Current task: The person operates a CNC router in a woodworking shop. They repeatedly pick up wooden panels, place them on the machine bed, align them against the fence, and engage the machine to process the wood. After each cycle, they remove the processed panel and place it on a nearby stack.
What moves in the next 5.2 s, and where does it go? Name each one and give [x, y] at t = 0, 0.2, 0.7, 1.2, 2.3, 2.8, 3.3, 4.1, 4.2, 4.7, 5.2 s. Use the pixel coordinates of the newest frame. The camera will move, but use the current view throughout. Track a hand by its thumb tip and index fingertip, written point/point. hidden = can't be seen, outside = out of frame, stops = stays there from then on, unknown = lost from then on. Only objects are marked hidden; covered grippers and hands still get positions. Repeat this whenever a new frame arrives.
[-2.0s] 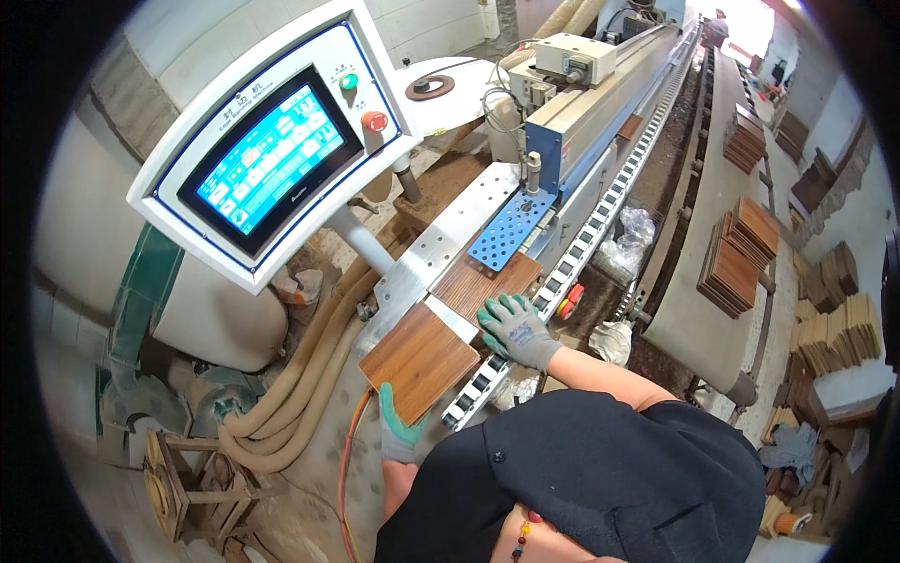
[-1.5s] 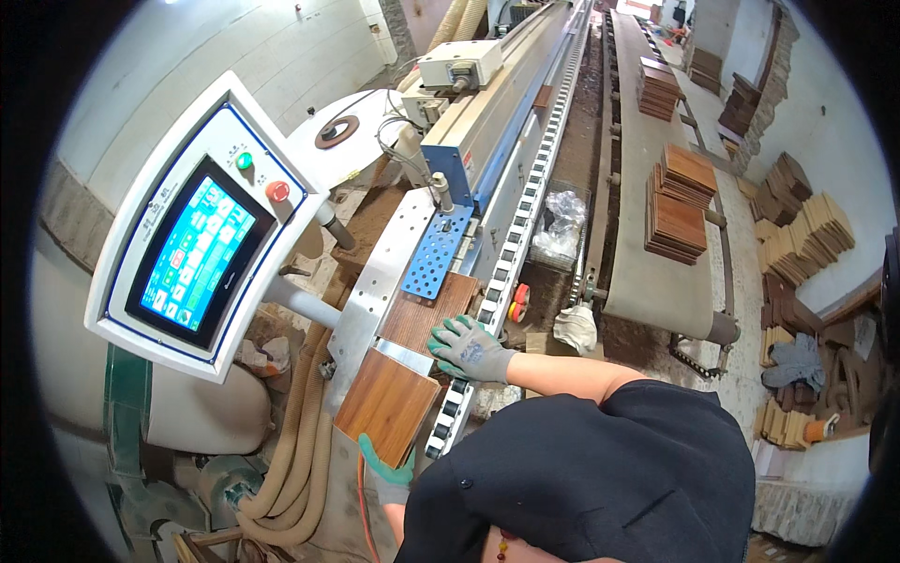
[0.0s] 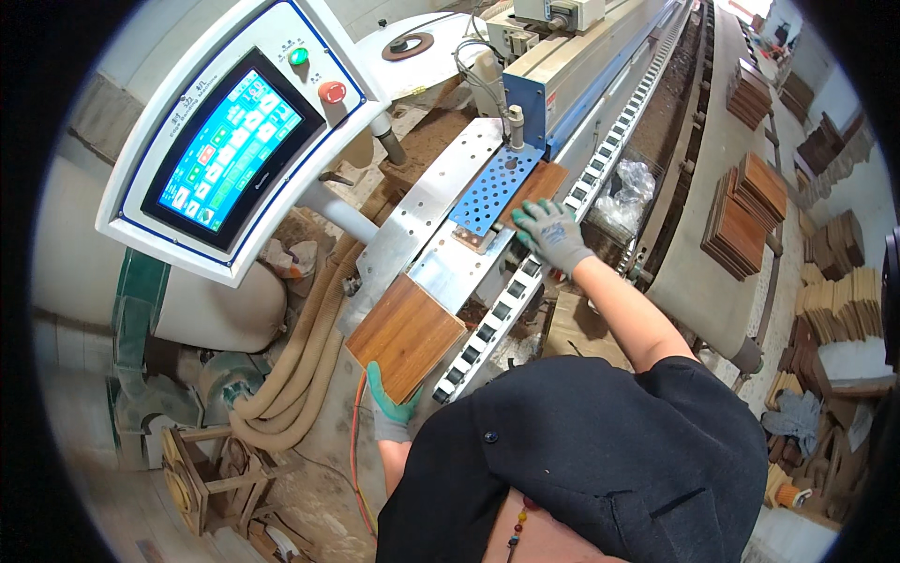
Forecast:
brown wood-grain panel: [529, 194] [546, 177] [542, 146] [542, 146] [542, 146] [542, 146] hidden hidden hidden hidden hidden
brown wood-grain panel: hidden hidden [337, 382] [453, 288] [560, 270] [509, 265] [467, 260] [543, 179] [556, 169] [604, 123] [604, 123]
brown wood-grain panel: hidden hidden hidden hidden hidden hidden hidden hidden hidden [440, 354] [476, 269]
left hand: [379, 366]/[391, 350] [372, 365]/[392, 347] [375, 368]/[389, 347] [385, 363]/[395, 347] [370, 366]/[367, 355] [371, 364]/[381, 355] [377, 364]/[392, 347] [389, 367]/[392, 350] [399, 371]/[387, 348] [375, 363]/[383, 350] [415, 382]/[385, 355]
right hand: [519, 236]/[516, 212] [537, 211]/[531, 190] [462, 315]/[461, 290] [532, 247]/[524, 237] [468, 307]/[465, 286] [472, 306]/[467, 286] [477, 306]/[471, 285] [536, 211]/[532, 194] [534, 212]/[534, 198] [452, 312]/[449, 288] [532, 236]/[525, 218]

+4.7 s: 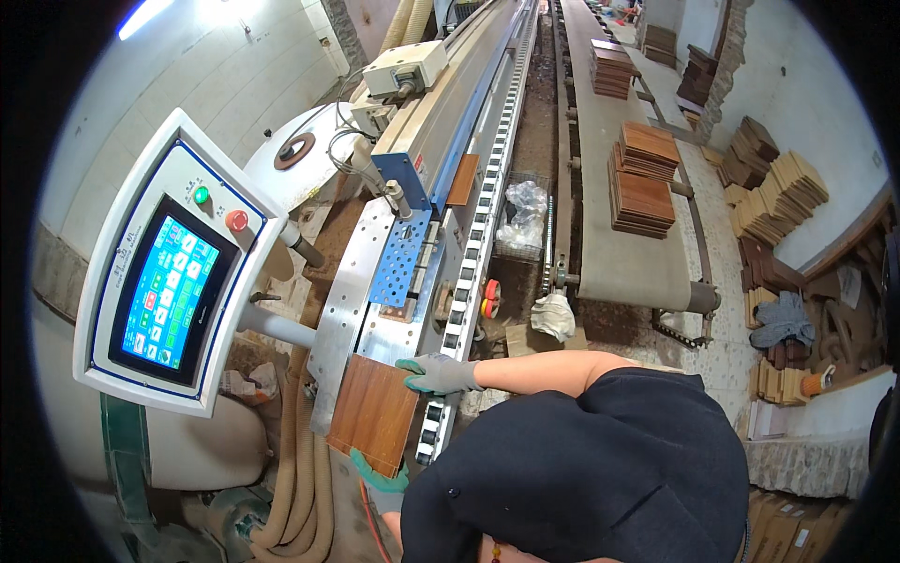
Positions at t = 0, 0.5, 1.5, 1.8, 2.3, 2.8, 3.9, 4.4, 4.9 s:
brown wood-grain panel: [375, 411] [401, 336] [361, 353] [360, 345] [364, 340] [374, 319] [393, 219] stops
brown wood-grain panel: hidden hidden hidden hidden hidden hidden [315, 435] [355, 406] [384, 332]
left hand: [356, 452]/[360, 439] [399, 457]/[363, 442] [359, 448]/[368, 431] [358, 449]/[368, 429] [374, 452]/[370, 436] [361, 450]/[370, 434] [368, 449]/[366, 428] [375, 456]/[372, 437] [364, 451]/[369, 434]
right hand: [405, 383]/[396, 363] [451, 289]/[440, 275] [426, 359]/[413, 341] [427, 358]/[413, 341] [425, 362]/[412, 344] [426, 347]/[416, 332] [417, 394]/[404, 369] [434, 345]/[422, 336] [444, 292]/[433, 273]

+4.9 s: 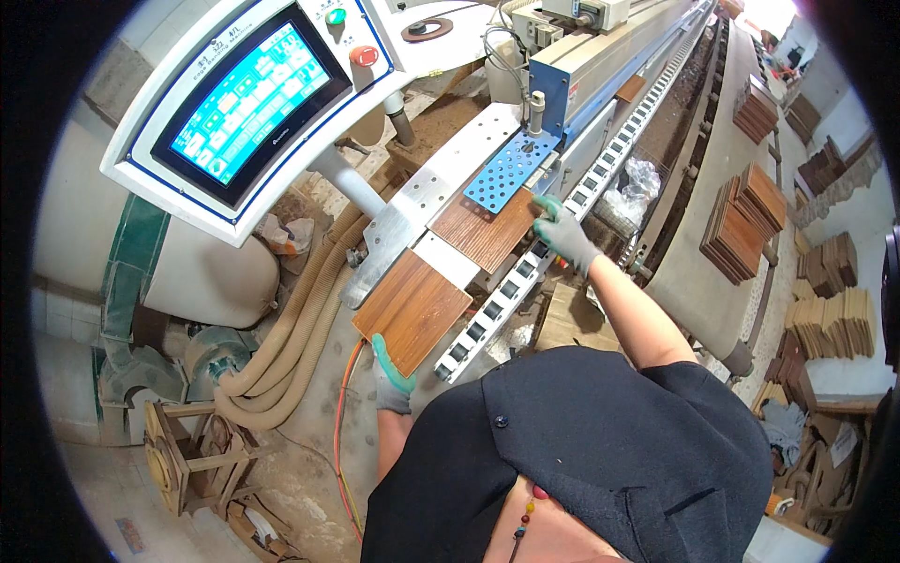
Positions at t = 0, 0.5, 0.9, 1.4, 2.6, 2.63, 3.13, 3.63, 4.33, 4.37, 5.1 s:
brown wood-grain panel: [488, 227] [491, 219] [496, 219] [499, 218] [565, 158] [568, 157] [606, 117] stops
brown wood-grain panel: hidden hidden hidden hidden hidden hidden [414, 305] [431, 295] [493, 222] [494, 221] [500, 213]
thin bunch of brown wooden panels: [411, 310] [412, 311] [411, 311] [411, 311] [409, 313] [409, 314] [410, 314] [391, 336] [411, 310] stops
right hand: [533, 221]/[529, 198] [488, 272]/[489, 245] [488, 273]/[488, 245] [488, 272]/[488, 245] [548, 197]/[545, 175] [550, 194]/[548, 172] [470, 295]/[464, 266] [489, 276]/[478, 261] [492, 272]/[487, 246] [490, 274]/[486, 248] [487, 276]/[484, 255]

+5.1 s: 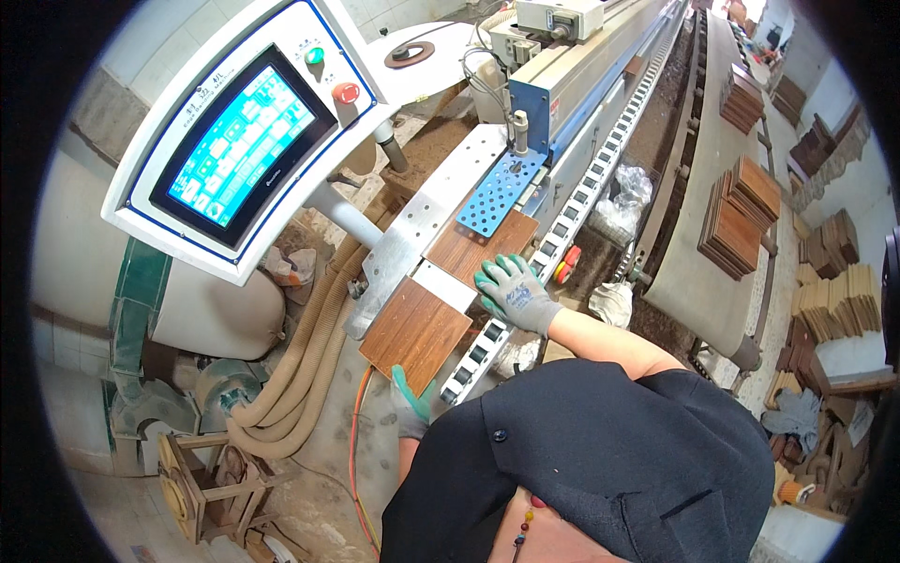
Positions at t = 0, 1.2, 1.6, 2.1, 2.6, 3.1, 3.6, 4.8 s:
brown wood-grain panel: [481, 246] [521, 209] [558, 171] [641, 84] [641, 84] [641, 84] [641, 84] hidden
thin bunch of brown wooden panels: [415, 334] [415, 336] [415, 334] [416, 326] [478, 251] [494, 233] stops
left hand: [397, 374]/[401, 364] [428, 384]/[398, 367] [432, 387]/[399, 365] [409, 369]/[403, 355] [435, 355]/[403, 340] [460, 344]/[435, 327] [462, 347]/[437, 327] [476, 344]/[444, 324]
right hand: [486, 298]/[481, 278] [513, 256]/[508, 236] [549, 203]/[545, 185] [443, 371]/[419, 346] [505, 270]/[496, 242] [496, 289]/[488, 263] [498, 285]/[492, 266] [506, 280]/[497, 260]

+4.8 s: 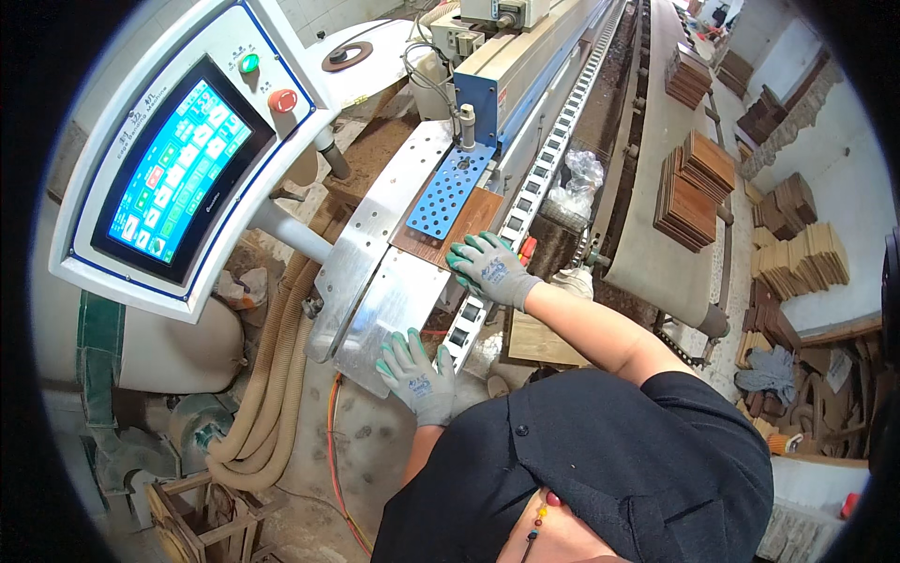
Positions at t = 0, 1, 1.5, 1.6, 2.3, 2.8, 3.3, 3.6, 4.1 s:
thin bunch of brown wooden panels: [449, 229] [496, 163] [596, 68] [596, 68] [596, 68] [596, 68] [596, 68] [596, 68] hidden
stack of brown wooden panels: [686, 210] [686, 210] [686, 210] [686, 210] [678, 234] [669, 245] [491, 315] [399, 380] [372, 370]
brown wood-grain panel: hidden hidden hidden hidden hidden hidden hidden [407, 461] [425, 328]
left hand: [441, 350]/[406, 333] [527, 314]/[522, 285] [623, 209]/[624, 223] [639, 200]/[636, 216] [653, 228]/[642, 237] [641, 250]/[630, 244] [436, 350]/[447, 332] [361, 413]/[373, 382] [345, 394]/[355, 372]
right hand: [464, 280]/[452, 260] [503, 204]/[502, 184] [720, 253]/[719, 253] [712, 246]/[711, 247] [694, 253]/[697, 255] [688, 269]/[683, 259] [537, 286]/[517, 268] [441, 331]/[428, 322] [500, 276]/[487, 268]

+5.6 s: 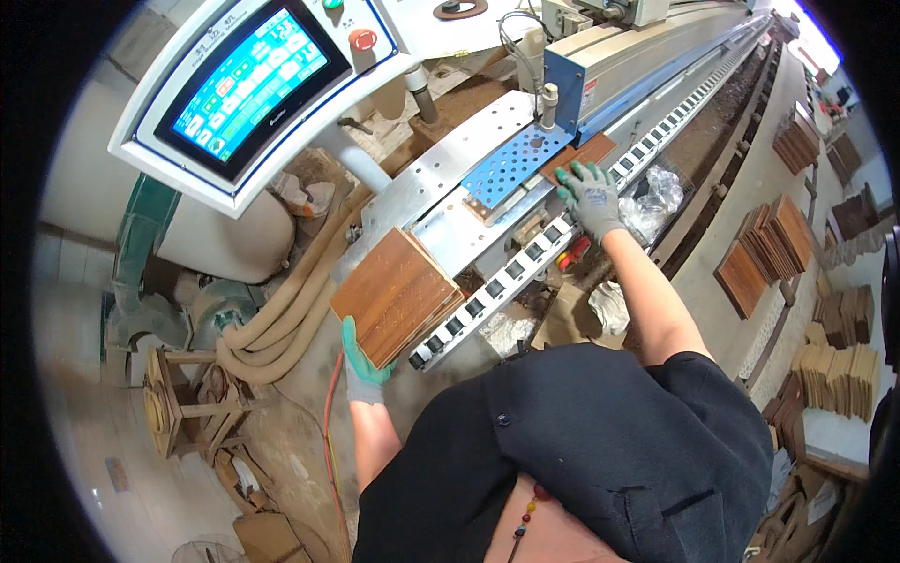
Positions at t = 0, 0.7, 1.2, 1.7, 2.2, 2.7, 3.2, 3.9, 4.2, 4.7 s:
brown wood-grain panel: [579, 159] [585, 120] [585, 120] [585, 120] [585, 120] [585, 120] hidden hidden hidden hidden
brown wood-grain panel: hidden [333, 330] [436, 260] [390, 239] [379, 226] [432, 220] [454, 213] [561, 161] [534, 142] [534, 142]
left hand: [349, 319]/[371, 305] [411, 348]/[383, 308] [407, 347]/[382, 315] [409, 341]/[390, 313] [410, 349]/[373, 322] [373, 327]/[379, 312] [399, 350]/[367, 320] [367, 326]/[380, 317] [398, 336]/[381, 308] [404, 345]/[371, 316]
right hand: [560, 191]/[559, 170] [445, 272]/[448, 265] [554, 228]/[547, 222] [513, 243]/[515, 214] [478, 272]/[479, 241] [478, 275]/[476, 244] [477, 274]/[477, 241] [558, 194]/[563, 173] [506, 226]/[511, 219] [502, 243]/[497, 234]

